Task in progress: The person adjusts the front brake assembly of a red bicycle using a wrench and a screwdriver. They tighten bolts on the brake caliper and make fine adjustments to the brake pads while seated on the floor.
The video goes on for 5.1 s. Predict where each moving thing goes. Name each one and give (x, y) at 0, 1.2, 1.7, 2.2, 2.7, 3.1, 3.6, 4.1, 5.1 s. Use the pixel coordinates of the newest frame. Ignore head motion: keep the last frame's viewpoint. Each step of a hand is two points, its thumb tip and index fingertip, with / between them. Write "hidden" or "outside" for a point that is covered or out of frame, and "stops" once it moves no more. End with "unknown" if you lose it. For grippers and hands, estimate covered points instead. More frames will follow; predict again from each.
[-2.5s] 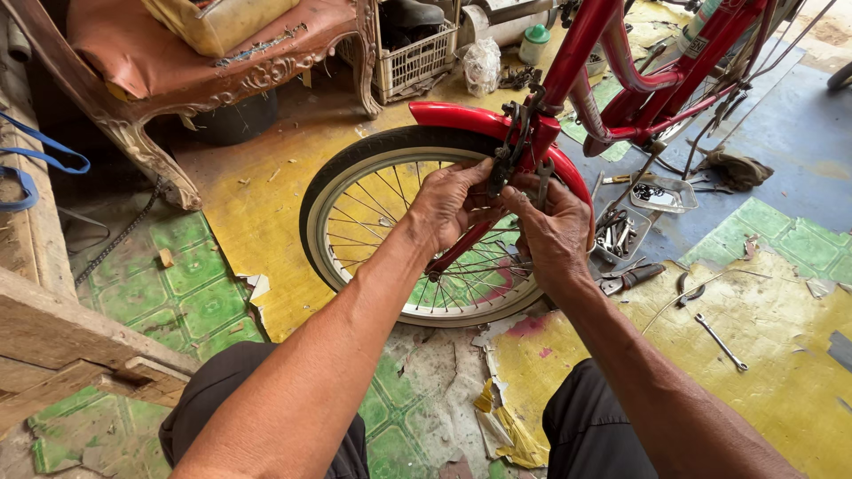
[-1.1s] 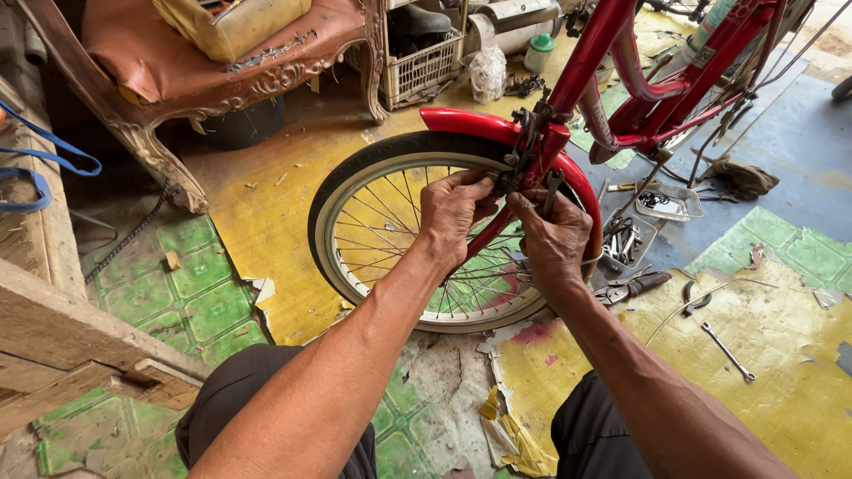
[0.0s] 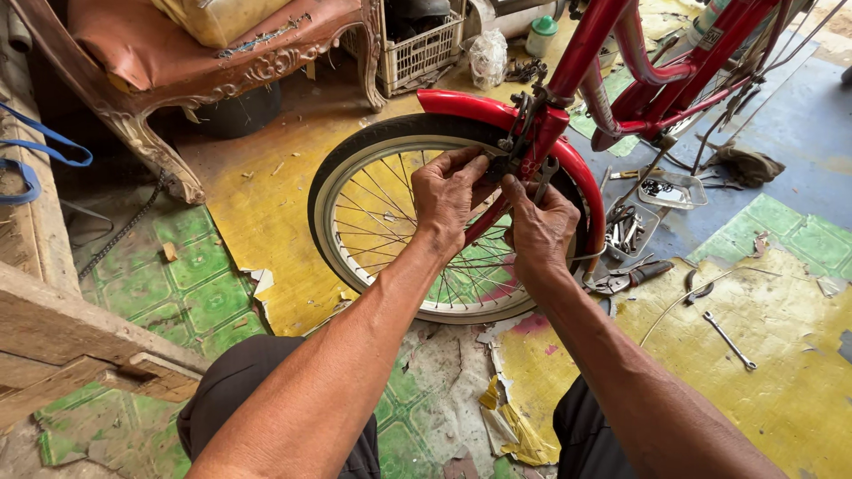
dark steel open-ended wrench: (542, 189) (539, 184) (541, 181) (541, 180) (547, 182) (552, 186) (561, 177) (562, 171) (541, 194)
red bicycle: (555, 121) (559, 119) (559, 118) (558, 117) (565, 117) (573, 120) (583, 112) (584, 106) (589, 105)
left hand: (482, 159)/(483, 150) (487, 155)/(486, 151) (482, 161)/(483, 154) (483, 158)/(488, 158) (489, 158)/(500, 160) (495, 158)/(503, 166) (505, 141)/(514, 147) (508, 135)/(514, 140) (510, 140)/(513, 139)
right hand: (509, 178)/(511, 189) (514, 177)/(535, 175) (514, 176)/(534, 173) (513, 177)/(535, 171) (518, 175)/(540, 172) (525, 175)/(546, 173) (528, 169)/(552, 167) (529, 164)/(553, 161) (528, 185)/(538, 186)

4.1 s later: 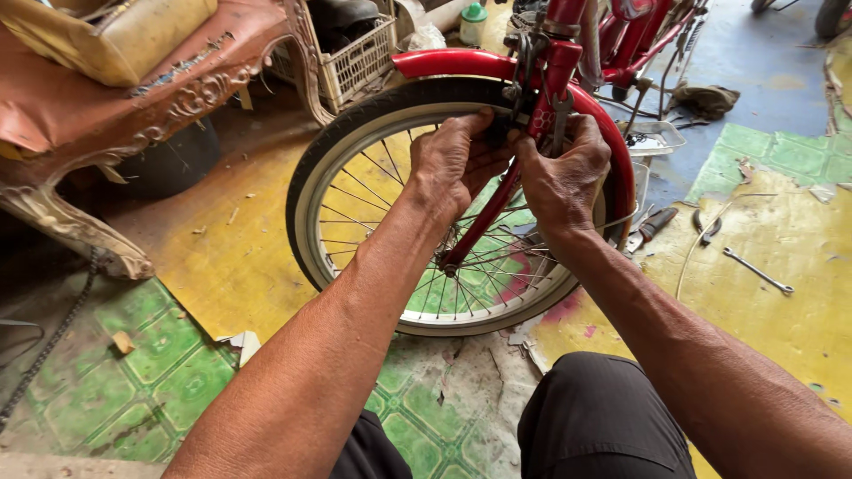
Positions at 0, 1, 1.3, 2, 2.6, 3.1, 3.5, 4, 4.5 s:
dark steel open-ended wrench: (558, 132) (541, 163) (539, 163) (498, 177) (546, 165) (545, 157) (510, 190) (503, 190) (540, 179)
right hand: (519, 133)/(545, 124) (524, 157)/(534, 155) (522, 160)/(528, 157) (496, 157)/(494, 169) (530, 158)/(534, 170) (528, 159)/(531, 165) (503, 168)/(500, 177) (500, 161)/(491, 172) (527, 162)/(532, 184)

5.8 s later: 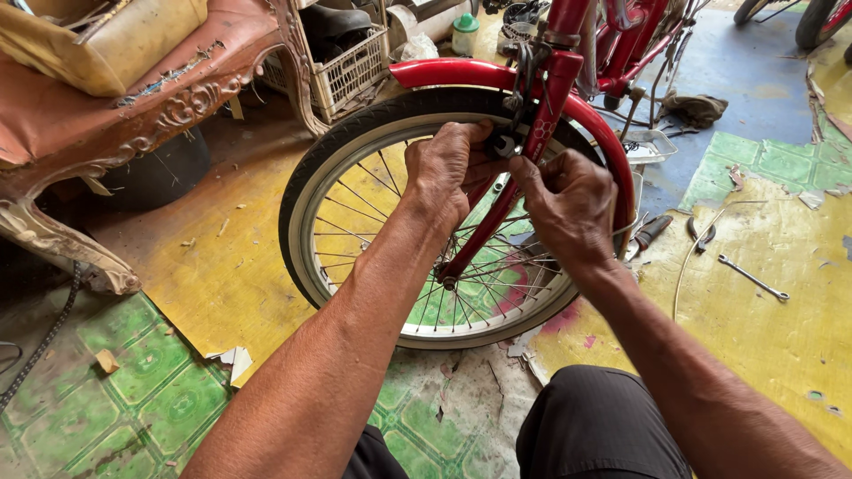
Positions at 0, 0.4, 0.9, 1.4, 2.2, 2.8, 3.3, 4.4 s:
dark steel open-ended wrench: (538, 173) (511, 185) (499, 186) (531, 176) (538, 162) (527, 172) (515, 177) (571, 149)
left hand: (485, 122)/(491, 118) (484, 126)/(484, 122) (485, 121)/(486, 120) (482, 117)/(500, 123) (492, 115)/(510, 132) (481, 112)/(503, 120) (483, 113)/(496, 116) (482, 129)/(485, 126)
right hand: (514, 163)/(537, 184) (509, 169)/(515, 193) (501, 172)/(501, 192) (531, 179)/(533, 187) (537, 164)/(550, 169) (525, 162)/(539, 178) (519, 169)/(526, 183) (544, 140)/(551, 139)

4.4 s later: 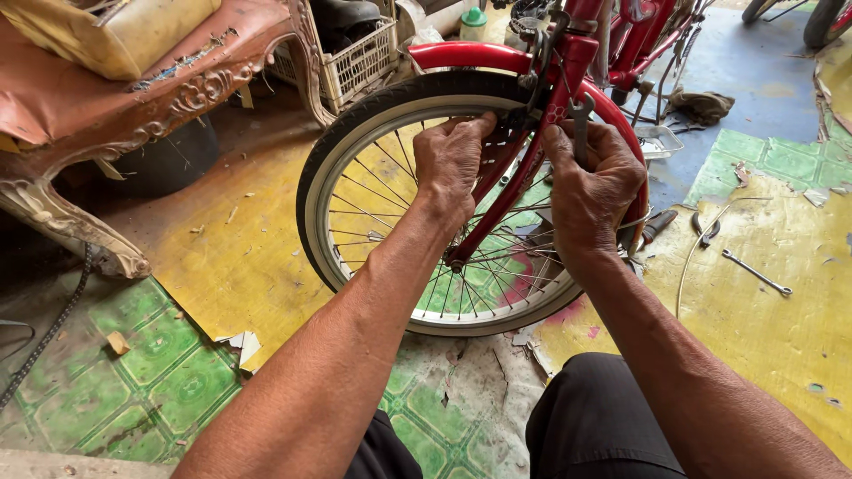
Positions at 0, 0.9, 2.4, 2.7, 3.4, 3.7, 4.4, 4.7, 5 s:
dark steel open-ended wrench: (580, 138) (596, 82) (565, 115) (567, 116) (589, 118) (584, 120) (569, 123) (562, 131) (595, 81)
red bicycle: (580, 49) (577, 47) (582, 48) (583, 46) (589, 49) (592, 49) (588, 50) (577, 55) (541, 56)
left hand: (492, 119)/(495, 116) (505, 115)/(500, 107) (510, 123)/(420, 24) (511, 121)/(422, 28) (507, 124)/(414, 15) (507, 127)/(420, 13) (505, 127)/(422, 24) (501, 138)/(410, 28) (436, 156)/(371, 43)
right hand: (554, 129)/(561, 129) (552, 108)/(557, 102) (529, 128)/(555, 119) (532, 128)/(555, 117) (547, 130)/(576, 116) (545, 131)/(571, 116) (536, 133)/(559, 122) (536, 143)/(557, 124) (594, 99)/(596, 99)

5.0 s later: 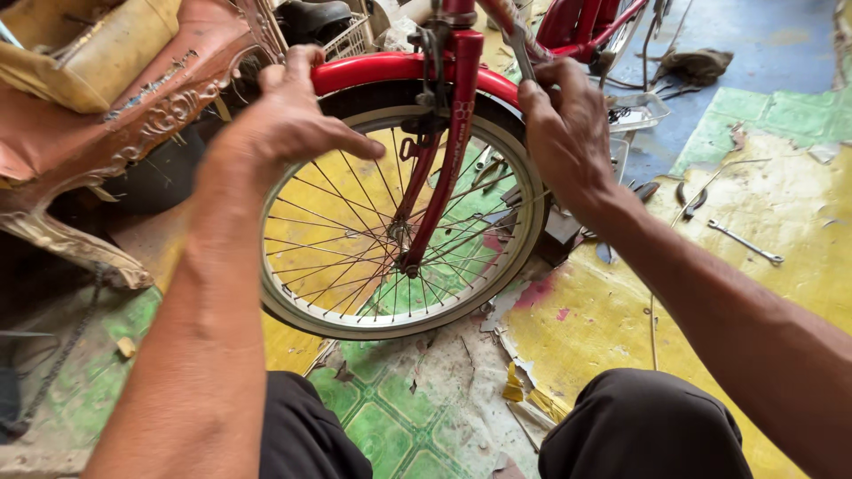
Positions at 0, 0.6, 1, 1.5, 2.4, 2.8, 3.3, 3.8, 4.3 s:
dark steel open-ended wrench: (526, 64) (472, 68) (469, 72) (473, 61) hidden hidden hidden hidden hidden
red bicycle: (467, 45) (443, 48) (447, 46) (448, 47) (453, 46) stops
left hand: (377, 155)/(307, 52) (366, 73)/(299, 44) (405, 115)/(372, 1) (419, 125)/(404, 49) (415, 97)/(384, 23) (443, 105)/(406, 55) (436, 108)/(401, 48) (417, 138)/(403, 33) (411, 141)/(419, 24)
right hand: (525, 82)/(532, 81) (478, 85)/(479, 87) (470, 77)/(478, 78) (469, 69)/(471, 70) (478, 59)/(484, 59) (490, 48)/(479, 6) (494, 44)/(480, 26) (488, 66)/(490, 60) (490, 59)/(488, 41)

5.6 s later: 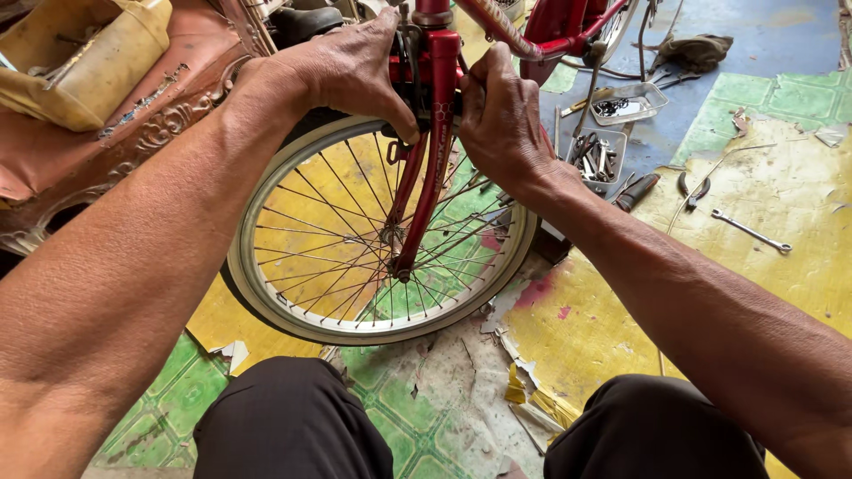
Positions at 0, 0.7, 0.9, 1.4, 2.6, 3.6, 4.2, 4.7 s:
dark steel open-ended wrench: (465, 69) hidden hidden hidden hidden (474, 115) (475, 104) (476, 96)
red bicycle: (445, 47) (450, 48) (449, 50) (446, 54) (445, 82) stops
left hand: (403, 141)/(394, 37) (412, 141)/(387, 38) (411, 141)/(387, 43) (420, 146)/(394, 51) (416, 166)/(403, 68) (421, 170)/(401, 56) (420, 180)/(398, 45) (425, 179)/(407, 49)
right hand: (468, 78)/(478, 79) (488, 45)/(484, 46) (475, 38)/(479, 42) (486, 49)/(485, 33) (465, 112)/(470, 111) (469, 116)/(465, 95) (467, 93)/(460, 82) (484, 106)/(482, 105)

